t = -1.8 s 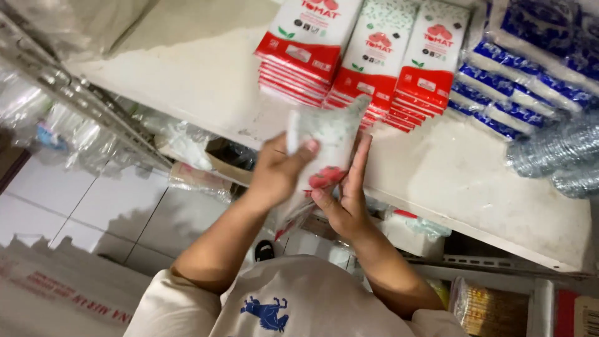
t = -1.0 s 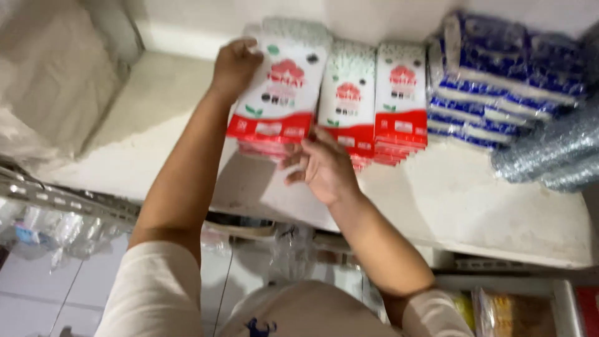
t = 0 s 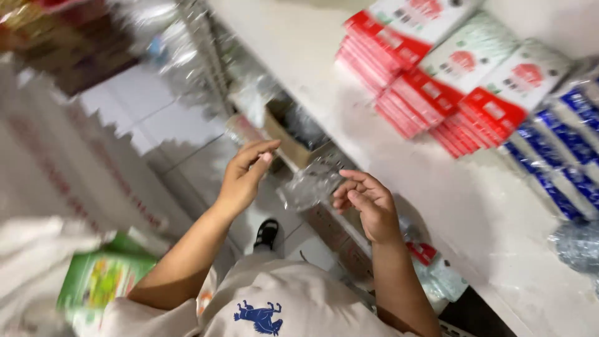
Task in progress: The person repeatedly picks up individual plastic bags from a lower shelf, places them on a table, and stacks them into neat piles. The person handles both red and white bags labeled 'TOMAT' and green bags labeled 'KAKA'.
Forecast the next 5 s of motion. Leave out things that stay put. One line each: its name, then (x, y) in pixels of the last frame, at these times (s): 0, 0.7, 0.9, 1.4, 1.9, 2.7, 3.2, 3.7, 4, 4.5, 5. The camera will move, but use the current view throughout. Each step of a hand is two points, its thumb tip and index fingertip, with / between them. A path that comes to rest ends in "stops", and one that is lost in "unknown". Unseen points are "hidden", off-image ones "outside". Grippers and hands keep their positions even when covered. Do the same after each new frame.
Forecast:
red and white TOMAT bag pack: hidden (141, 268) (141, 268) (141, 268) (134, 269) (46, 323) outside (43, 314) (134, 262) (255, 216) (301, 212)
left hand: (270, 155)/(278, 143) (174, 289)/(189, 287) (157, 307)/(165, 309) (88, 292)/(96, 290) (115, 255)/(109, 245) outside/(46, 301) outside/(26, 286) (22, 289)/(67, 273) (141, 242)/(165, 231) (236, 260)/(235, 219) (294, 206)/(293, 183)
right hand: (353, 192)/(344, 174) (242, 274)/(232, 266) (211, 299)/(203, 298) (154, 299)/(165, 291) (141, 293)/(154, 282) outside/(81, 336) outside (82, 275)/(78, 236) (126, 285)/(148, 236) (263, 234)/(256, 193) (294, 214)/(299, 180)

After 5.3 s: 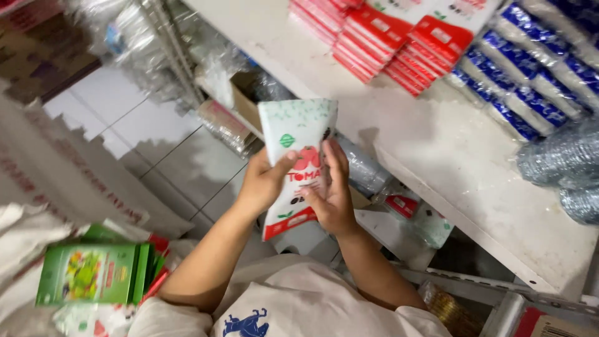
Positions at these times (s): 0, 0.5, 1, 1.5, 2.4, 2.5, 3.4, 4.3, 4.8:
red and white TOMAT bag pack: (298, 168) (285, 19) outside outside outside hidden hidden hidden hidden
red and white TOMAT bag pack: (92, 287) (92, 287) (92, 287) (92, 287) (92, 287) (92, 287) (92, 287) (107, 232) (94, 241)
left hand: (294, 154)/(298, 146) outside outside outside (207, 75)/(221, 49) (200, 114)/(210, 87) (139, 267)/(154, 260) (126, 235)/(125, 234) (112, 244)/(114, 240)
right hand: (307, 187)/(323, 149) (299, 124)/(293, 116) (350, 27)/(370, 8) outside (320, 97)/(318, 78) (307, 118)/(303, 101) (183, 255)/(178, 250) (133, 262)/(151, 252) (131, 253)/(138, 254)

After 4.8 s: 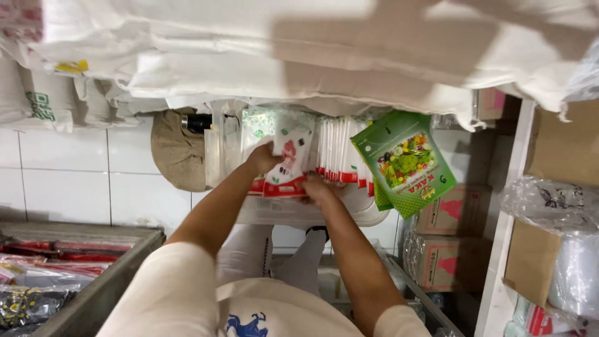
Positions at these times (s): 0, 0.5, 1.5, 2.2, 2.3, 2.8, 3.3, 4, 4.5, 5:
red and white TOMAT bag pack: (288, 157) (277, 250) outside outside outside outside outside outside outside outside
left hand: (284, 159)/(278, 149) (212, 203)/(295, 181) (397, 275)/(469, 284) outside outside outside outside outside outside outside
right hand: (296, 181)/(295, 182) (316, 255)/(306, 239) (468, 284)/(518, 242) outside outside outside outside outside outside outside

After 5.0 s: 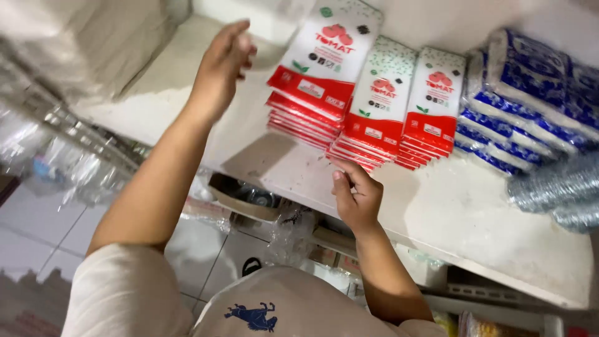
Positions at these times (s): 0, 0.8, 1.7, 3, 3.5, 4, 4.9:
left hand: (248, 48)/(250, 31) outside/(197, 315) outside outside outside outside outside
right hand: (335, 173)/(333, 160) (278, 287)/(270, 279) outside outside outside outside outside

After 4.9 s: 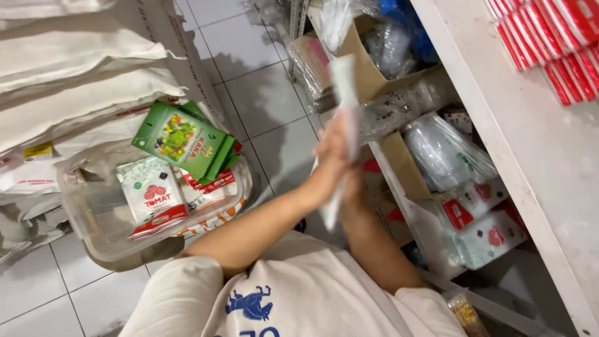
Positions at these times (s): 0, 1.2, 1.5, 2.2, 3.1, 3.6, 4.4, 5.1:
red and white TOMAT bag pack: (341, 142) (513, 97) outside outside outside hidden hidden hidden
wide red and white TOMAT bag pack: (154, 197) (154, 197) (154, 197) (154, 197) (154, 197) (154, 197) (154, 197) (153, 160)
left hand: (341, 153)/(350, 127) (529, 52)/(528, 50) outside outside outside (324, 86)/(334, 75) (206, 181)/(206, 182) (169, 182)/(165, 188)
right hand: (337, 167)/(354, 117) (489, 139)/(511, 109) (489, 87)/(475, 78) outside (469, 19)/outside (415, 110)/(416, 84) (241, 188)/(237, 182) (185, 167)/(196, 167)

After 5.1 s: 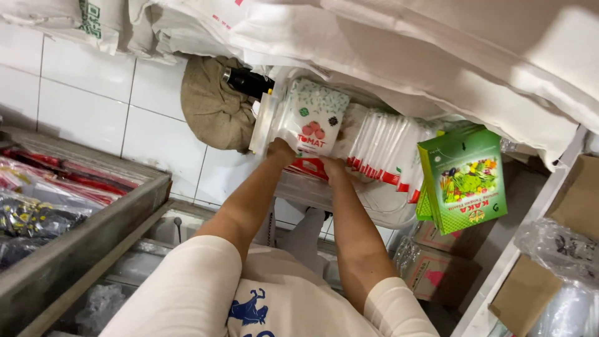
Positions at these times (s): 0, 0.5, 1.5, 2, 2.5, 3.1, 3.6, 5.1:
wide red and white TOMAT bag pack: (311, 134) (316, 149) outside outside outside outside outside outside
left hand: (294, 151)/(284, 149) (284, 168)/(293, 162) (514, 314)/(544, 336) outside outside outside outside outside
right hand: (320, 151)/(325, 156) (332, 174)/(331, 159) (487, 299)/(566, 304) outside outside outside outside outside

